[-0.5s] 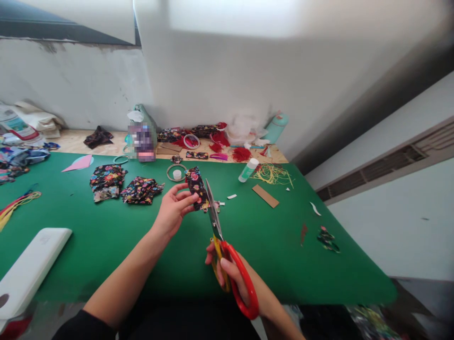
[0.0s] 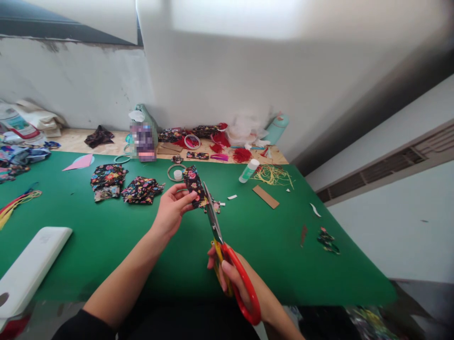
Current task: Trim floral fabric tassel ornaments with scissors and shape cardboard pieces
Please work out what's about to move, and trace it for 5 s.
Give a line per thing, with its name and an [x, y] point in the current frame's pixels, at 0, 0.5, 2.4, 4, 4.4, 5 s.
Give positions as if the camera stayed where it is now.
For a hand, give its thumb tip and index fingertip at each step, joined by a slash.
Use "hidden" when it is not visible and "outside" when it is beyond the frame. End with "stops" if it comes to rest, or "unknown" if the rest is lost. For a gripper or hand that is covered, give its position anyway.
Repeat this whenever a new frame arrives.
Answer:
scissors with red and yellow handles: hidden [220, 248] [218, 244] hidden [220, 238] [223, 238]
black floral fabric tassel ornament: [194, 186] [196, 190] [202, 195] [206, 202] [205, 201] [209, 206]
left hand: [199, 193]/[190, 187] [201, 195]/[189, 190] [206, 200]/[195, 197] [208, 205]/[197, 204] [207, 204]/[196, 203] [210, 208]/[199, 205]

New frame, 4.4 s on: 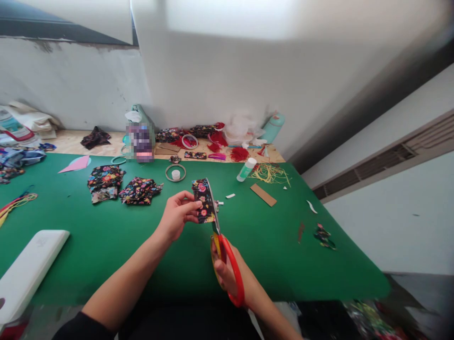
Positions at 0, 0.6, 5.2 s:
right hand: [215, 260]/[213, 256] [221, 247]/[214, 255] unknown

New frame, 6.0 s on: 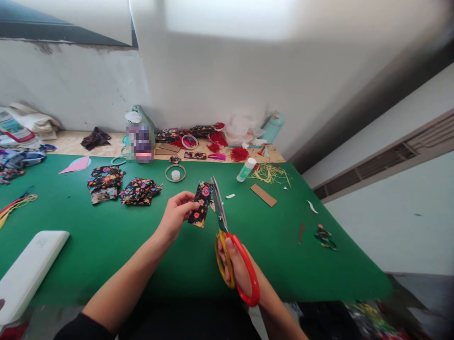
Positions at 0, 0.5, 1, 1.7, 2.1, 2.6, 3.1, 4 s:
black floral fabric tassel ornament: [201, 204] [203, 205] [207, 207] [207, 206] [207, 206] [205, 206] [205, 206] [186, 198]
left hand: [200, 205]/[197, 201] [202, 206]/[197, 203] [208, 208]/[199, 206] [209, 209]/[200, 207] [208, 209]/[199, 207] [207, 208]/[202, 207] [207, 207]/[203, 205] [192, 205]/[189, 191]

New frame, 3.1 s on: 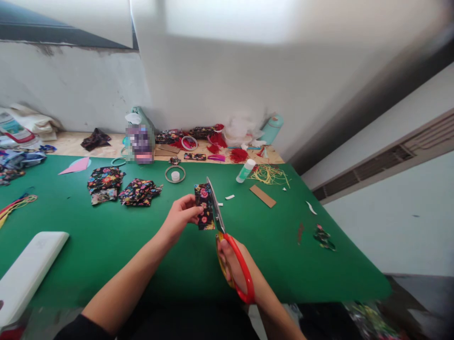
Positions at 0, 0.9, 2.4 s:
black floral fabric tassel ornament: [204, 207] [185, 199] [199, 205]
left hand: [206, 208]/[202, 206] [192, 206]/[189, 192] [200, 203]/[198, 205]

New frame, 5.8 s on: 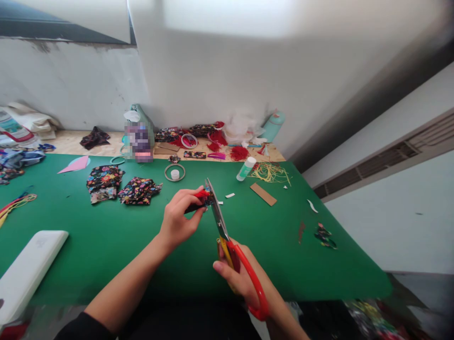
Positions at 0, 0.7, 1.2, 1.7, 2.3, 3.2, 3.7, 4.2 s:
scissors with red and yellow handles: [226, 244] [229, 242] [230, 238] [231, 236] stops
black floral fabric tassel ornament: [198, 200] [198, 202] [196, 197] [193, 203] [191, 203] [200, 207] [195, 190] [194, 190]
left hand: [204, 207]/[203, 207] [204, 208]/[204, 208] [204, 204]/[197, 200] [192, 192]/[186, 189] [192, 193]/[187, 189] [198, 194]/[193, 193] [199, 204]/[189, 192] [200, 200]/[186, 194]
right hand: [211, 260]/[223, 261] [212, 259]/[229, 260] [213, 250]/[228, 256] [215, 247]/[229, 255] [219, 243]/[228, 252] stops

